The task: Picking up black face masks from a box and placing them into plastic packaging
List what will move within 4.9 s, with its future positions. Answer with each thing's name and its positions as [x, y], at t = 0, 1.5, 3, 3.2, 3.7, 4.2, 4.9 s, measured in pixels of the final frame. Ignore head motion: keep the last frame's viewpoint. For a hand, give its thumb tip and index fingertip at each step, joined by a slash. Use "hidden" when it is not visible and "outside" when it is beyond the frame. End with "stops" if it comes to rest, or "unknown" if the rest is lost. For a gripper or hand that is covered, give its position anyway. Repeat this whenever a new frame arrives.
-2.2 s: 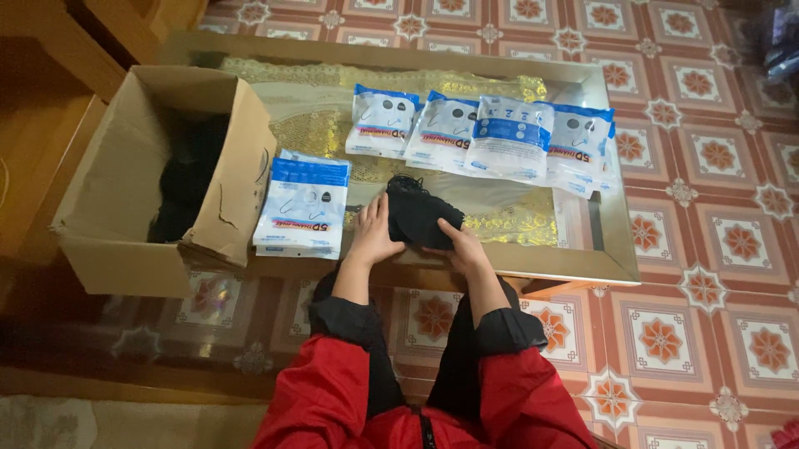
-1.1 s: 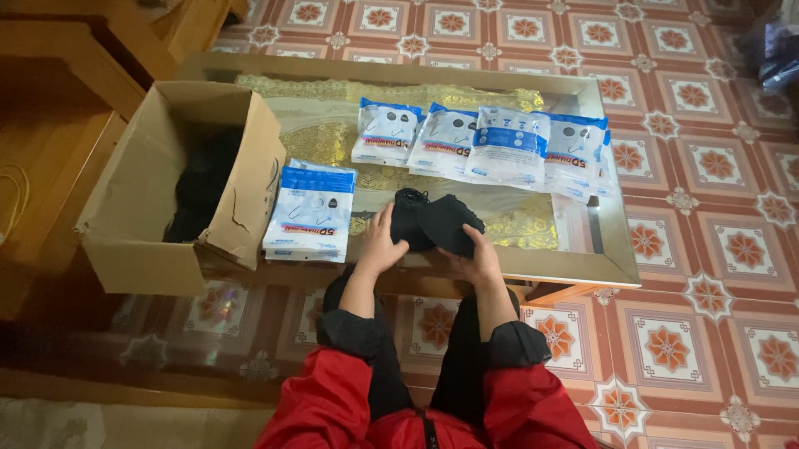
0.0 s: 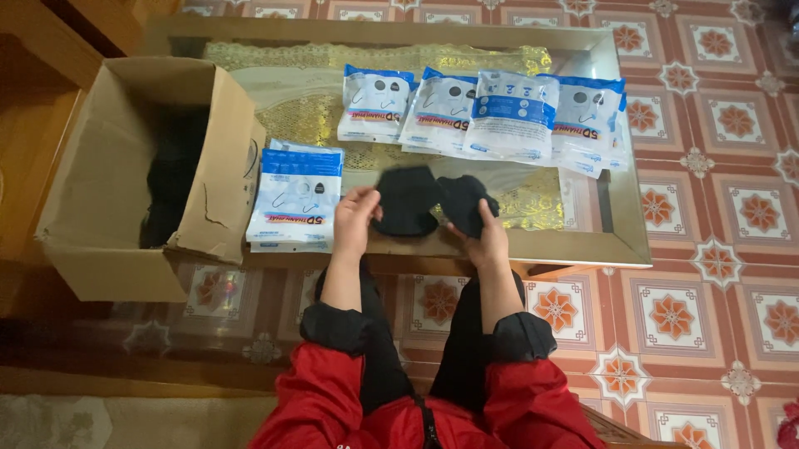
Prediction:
stack of black face masks: [466, 205] [427, 214] [428, 210] [427, 210] [432, 213] [462, 198] [443, 207]
black face mask: hidden hidden hidden hidden [426, 204] [402, 187] [395, 190]
left hand: [377, 195]/[378, 194] [400, 237]/[377, 191] [409, 213]/[398, 192] [409, 219]/[398, 200] [402, 213]/[401, 207] [376, 201]/[376, 195] [375, 210]/[369, 203]
right hand: [476, 192]/[477, 201] [441, 204]/[439, 208] [440, 202]/[434, 207] [438, 203]/[434, 208] [443, 202]/[440, 205] [481, 196]/[476, 199] [460, 202]/[455, 204]

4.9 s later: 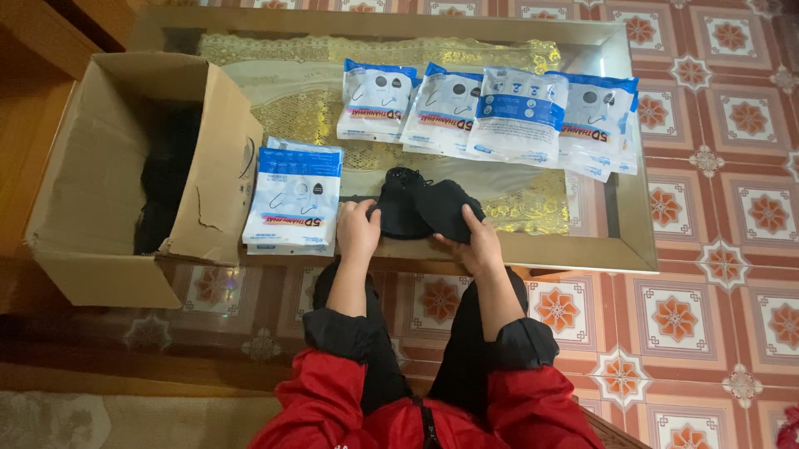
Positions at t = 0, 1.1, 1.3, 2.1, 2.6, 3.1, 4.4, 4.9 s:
stack of black face masks: [448, 210] [434, 214] [433, 213] [432, 213] [437, 212] [470, 194] [431, 214] [435, 211]
black face mask: hidden hidden hidden hidden [429, 208] [406, 199] [399, 195] [399, 195]
left hand: [378, 212]/[372, 204] [387, 201]/[381, 196] [402, 207]/[397, 198] [409, 211]/[399, 193] [395, 212]/[396, 204] [376, 206]/[376, 199] [405, 241]/[382, 189] [409, 239]/[382, 187]
right hand: [466, 205]/[461, 207] [455, 203]/[448, 208] [453, 206]/[445, 208] [451, 208]/[443, 210] [455, 207]/[452, 208] [486, 200]/[489, 199] [444, 213]/[443, 212] [452, 211]/[451, 210]

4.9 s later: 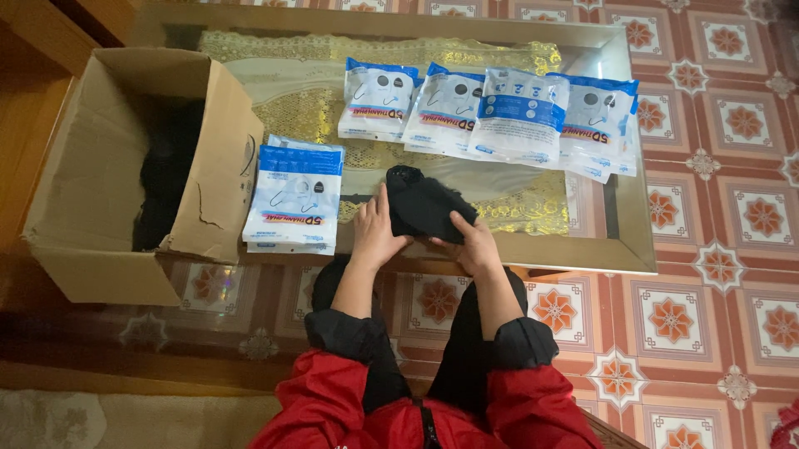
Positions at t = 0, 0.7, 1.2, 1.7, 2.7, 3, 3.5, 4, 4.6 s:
stack of black face masks: [436, 210] [433, 209] [435, 212] [463, 207] [453, 201] [439, 208] [439, 212] [465, 205] [473, 201]
black face mask: hidden hidden [429, 210] [414, 202] [401, 198] [401, 198] [401, 198] hidden hidden
black face mask: hidden hidden hidden hidden hidden hidden [430, 211] [420, 207] [405, 203]
left hand: [409, 238]/[382, 185] [401, 208]/[394, 188] [397, 214]/[396, 205] [382, 202]/[382, 198] [374, 211]/[369, 204] [384, 197]/[386, 196] [399, 210]/[397, 204] [390, 206]/[389, 199] [378, 212]/[377, 202]
right hand: [453, 210]/[451, 209] [446, 213]/[447, 211] [449, 210]/[448, 210] [462, 207]/[462, 207] [466, 204]/[469, 205] [449, 209]/[449, 209] [444, 214]/[447, 209] [471, 202]/[469, 203] [490, 197]/[487, 200]

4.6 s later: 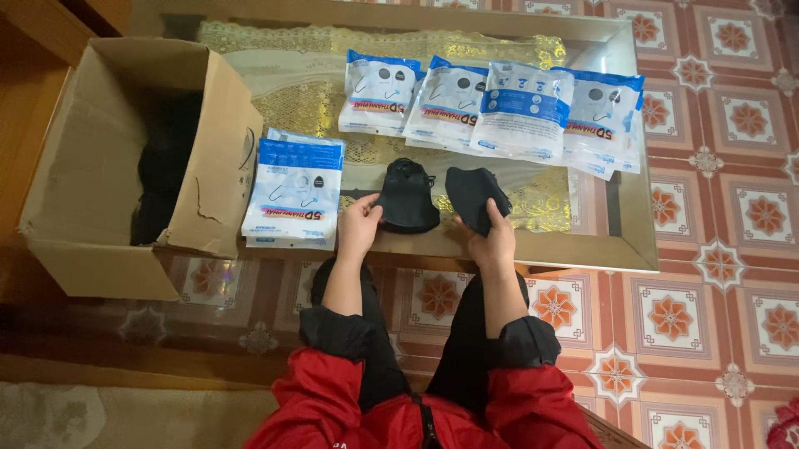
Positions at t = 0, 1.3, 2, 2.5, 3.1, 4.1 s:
stack of black face masks: [476, 198] [438, 211] [449, 210] [475, 195] [461, 200] [436, 208]
black face mask: hidden hidden [429, 204] [406, 194] stops
left hand: [379, 209]/[379, 198] [409, 207]/[404, 191] [395, 204]/[396, 199] [378, 201]/[380, 192] [373, 206]/[377, 195] [408, 206]/[402, 188]
right hand: [492, 195]/[490, 198] [458, 204]/[447, 210] [466, 199]/[456, 203] [500, 193]/[490, 197] [487, 195]/[474, 198] [455, 203]/[446, 207]

